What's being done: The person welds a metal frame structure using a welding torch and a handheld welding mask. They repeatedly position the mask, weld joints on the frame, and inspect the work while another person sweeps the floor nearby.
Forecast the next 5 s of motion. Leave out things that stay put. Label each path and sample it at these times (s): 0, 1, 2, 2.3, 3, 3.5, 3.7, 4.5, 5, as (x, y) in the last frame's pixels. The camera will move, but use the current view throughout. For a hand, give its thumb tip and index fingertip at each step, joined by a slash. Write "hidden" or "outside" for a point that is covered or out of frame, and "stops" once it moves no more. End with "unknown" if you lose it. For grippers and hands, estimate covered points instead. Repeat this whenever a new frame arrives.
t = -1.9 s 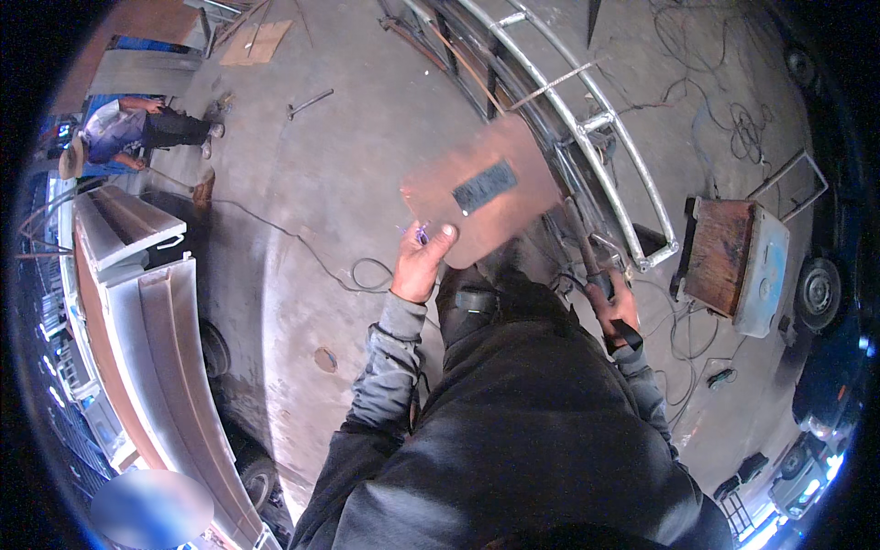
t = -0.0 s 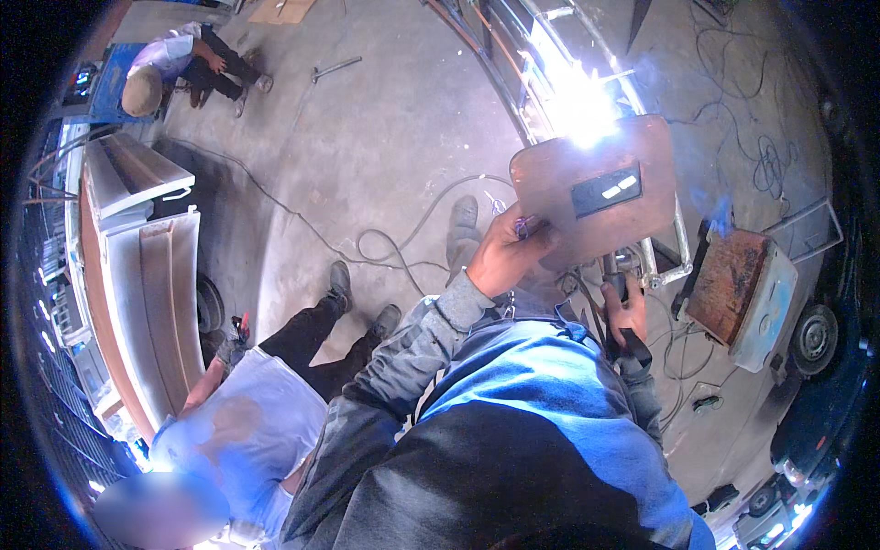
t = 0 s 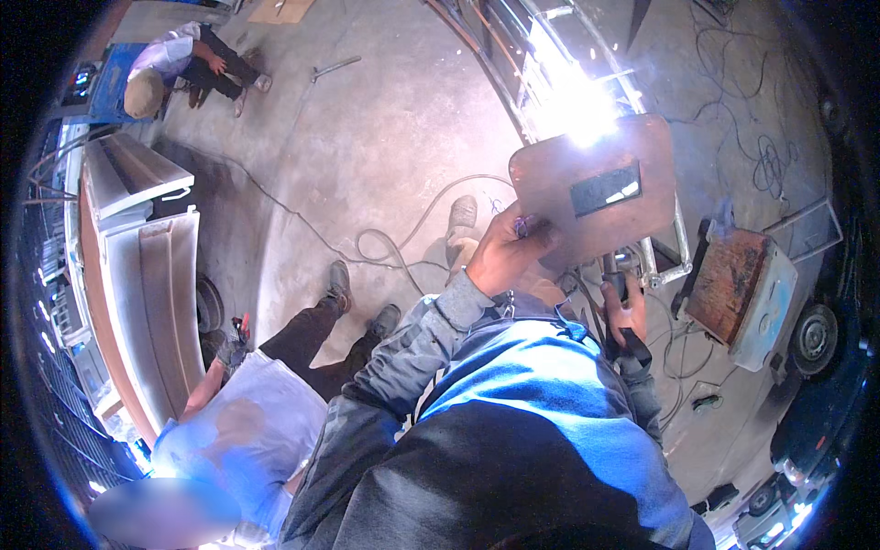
brown handheld welding shield: (598, 190) (535, 128) (587, 180) (593, 186) (587, 183) (507, 110) (505, 112) (589, 180) (589, 181)
welding torch (electrode holder) with cable: (616, 279) (610, 252) (612, 275) (617, 281) (615, 278) (612, 252) (610, 253) (614, 274) (614, 273)
left hand: (555, 236)/(556, 199) (517, 190)/(510, 180) (546, 221)/(546, 189) (542, 226)/(547, 199) (542, 223)/(543, 192) (483, 176)/(482, 174) (483, 173)/(483, 169) (549, 226)/(550, 192) (549, 225)/(548, 190)

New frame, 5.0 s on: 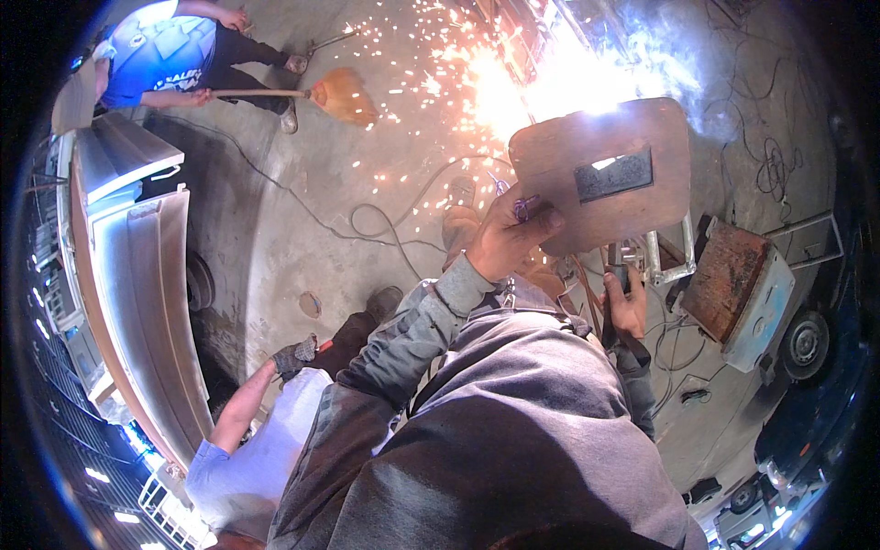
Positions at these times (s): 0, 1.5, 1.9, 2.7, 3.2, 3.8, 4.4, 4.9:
brown handheld welding shield: (604, 175) (506, 92) (571, 125) (615, 172) (614, 171) (526, 88) (590, 143) (593, 149)
welding torch (electrode holder) with cable: (617, 267) (613, 245) (613, 245) (617, 265) (617, 262) (606, 233) (602, 252) (603, 251)
left hand: (559, 218)/(560, 180) (494, 154)/(481, 136) (536, 180)/(528, 150) (575, 209)/(577, 170) (571, 208)/(572, 167) (508, 147)/(500, 127) (546, 189)/(549, 152) (550, 194)/(552, 157)
right hand: (609, 275)/(612, 270) (610, 281)/(622, 266) (609, 276)/(618, 264) (610, 272)/(615, 264) (609, 271)/(613, 260) (601, 267)/(609, 253) (595, 261)/(600, 254) (595, 262)/(599, 256)

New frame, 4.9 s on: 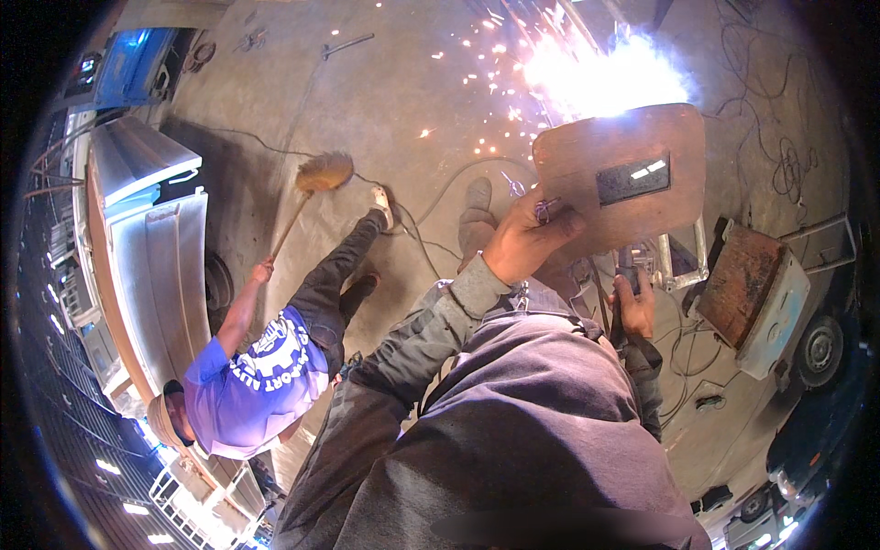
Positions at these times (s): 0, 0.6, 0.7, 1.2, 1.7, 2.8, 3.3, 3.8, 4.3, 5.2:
brown handheld welding shield: (624, 179) (608, 159) (575, 126) (569, 126) (619, 174) (616, 173) (619, 172) (603, 156) (432, 86) (419, 159)
welding torch (electrode holder) with cable: (626, 267) (624, 256) (623, 250) (622, 248) (621, 267) (622, 264) (624, 263) (621, 257) (590, 239) (566, 204)
left hand: (582, 224)/(585, 184) (567, 208)/(567, 178) (545, 186)/(539, 168) (535, 184)/(533, 157) (574, 220)/(574, 178) (572, 218)/(573, 178) (577, 215)/(575, 176) (555, 203)/(551, 166) (403, 142)/(405, 122) (357, 161)/(380, 135)
right hand: (618, 277)/(622, 271) (619, 280)/(625, 268) (618, 278)/(623, 267) (616, 277)/(622, 265) (615, 275)/(621, 265) (616, 272)/(624, 262) (616, 274)/(629, 259) (615, 277)/(620, 263) (592, 273)/(596, 257) (524, 175)/(516, 156)

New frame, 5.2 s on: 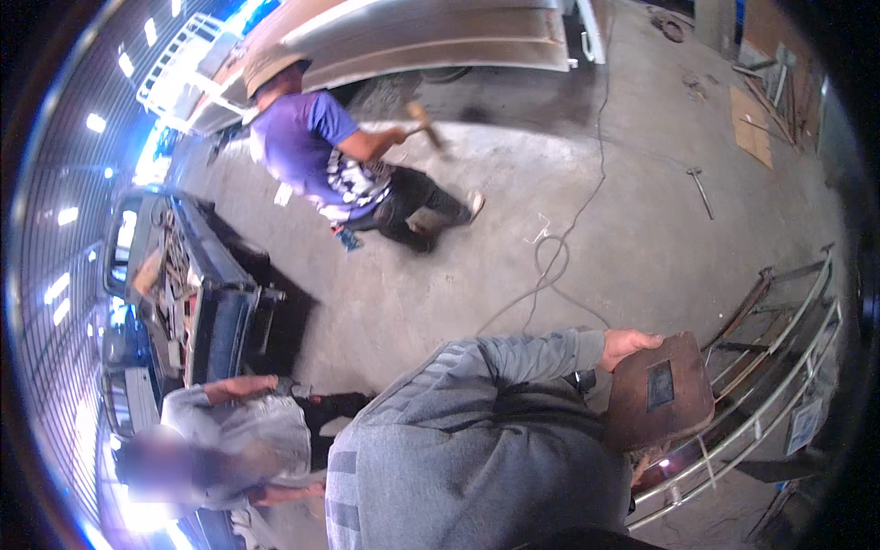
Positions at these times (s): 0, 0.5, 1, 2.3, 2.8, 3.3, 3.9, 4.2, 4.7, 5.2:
brown handheld welding shield: (660, 390) (580, 339) (618, 316) (655, 315) (728, 228) (769, 249) (806, 298) (798, 319) (786, 328) (780, 343)
welding torch (electrode holder) with cable: (607, 470) (621, 458) (532, 477) (603, 477) (770, 375) (798, 354) (810, 389) (802, 400) (796, 407) (789, 404)
thin metal chipping rod: (707, 463) (707, 463) (707, 463) (707, 463) (707, 463) (712, 468) (658, 478) (636, 426) (637, 331) (640, 333)
left hand: (662, 337)/(677, 351) (626, 315)/(635, 328) (659, 363)/(654, 392) (634, 410)/(619, 410) (727, 321)/(713, 332) (772, 337)/(761, 342) (798, 369)/(790, 366) (791, 381)/(782, 376) (782, 388)/(775, 380) (780, 399)/(773, 390)
right hand: (631, 442)/(642, 430) (608, 443)/(622, 432) (512, 462)/(522, 468) (596, 464)/(599, 456) (770, 356)/(759, 358) (742, 425)/(737, 425) (690, 468)/(679, 473) (694, 436)/(682, 433) (675, 340)/(669, 339) (682, 346)/(672, 346)

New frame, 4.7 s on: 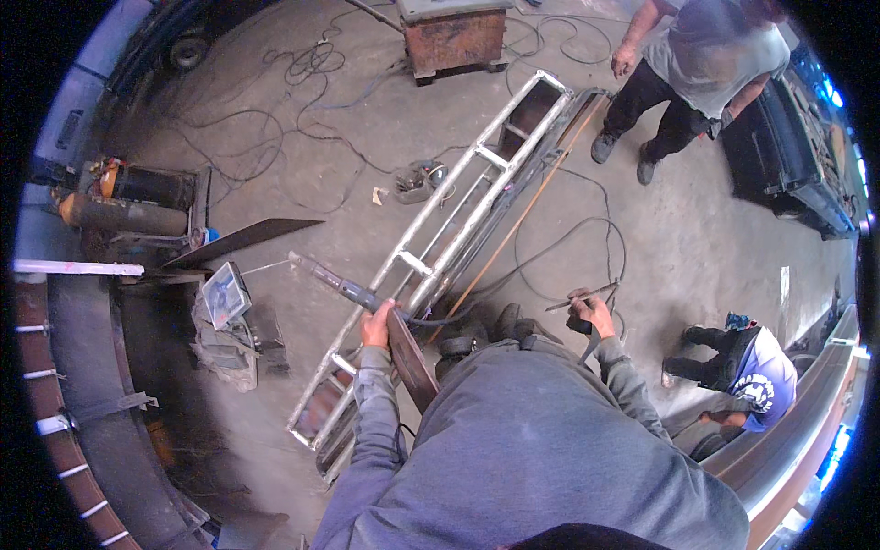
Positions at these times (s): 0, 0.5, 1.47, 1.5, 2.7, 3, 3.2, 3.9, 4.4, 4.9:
brown handheld welding shield: (411, 360) (398, 343) (416, 329) (417, 330) (427, 352) (432, 356) (431, 357) (425, 350) stops
thin metal chipping rod: (583, 297) (584, 297) (577, 368) (575, 368) (563, 197) (567, 205) (567, 202) (559, 249) (564, 265) (580, 219)
left hand: (388, 300)/(393, 305) (377, 288)/(380, 294) (387, 277)/(382, 285) (387, 277)/(383, 285) (382, 295)/(376, 302) (382, 298)/(378, 305) (379, 298)/(375, 306) stops
right hand: (574, 300)/(572, 300) (581, 298)/(580, 295) (572, 365)/(570, 360) (570, 367)/(568, 361) (552, 187)/(549, 193) (553, 195)/(547, 192) (555, 192)/(547, 191) (553, 239)/(545, 239) (559, 258)/(551, 258) (564, 206)/(557, 212)

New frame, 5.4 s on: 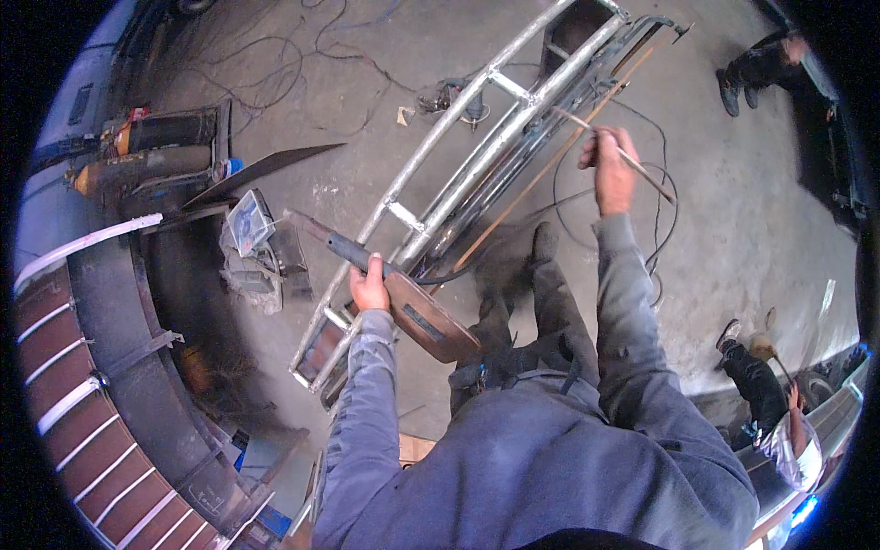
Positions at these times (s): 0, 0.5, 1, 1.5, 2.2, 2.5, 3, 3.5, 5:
brown handheld welding shield: (429, 318) (427, 314) (435, 314) (436, 311) (438, 304) (438, 309) (422, 302) (421, 284) (430, 319)
thin metal chipping rod: (615, 150) (618, 145) (614, 149) (585, 156) (563, 164) (553, 167) (518, 226) (554, 332) (618, 144)
left hand: (374, 255)/(370, 257) (372, 255)/(371, 259) (375, 251)/(372, 255) (381, 249)/(375, 254) (381, 244)/(376, 249) (380, 248)/(376, 255) (378, 244)/(368, 246) (374, 234)/(369, 236) (373, 259)/(373, 262)
right hand: (597, 131)/(585, 132) (597, 133)/(589, 137) (592, 132)/(579, 127) (575, 143)/(561, 136) (556, 148)/(549, 139) (540, 154)/(536, 144) (514, 221)/(517, 207) (546, 324)/(553, 311) (596, 124)/(586, 121)

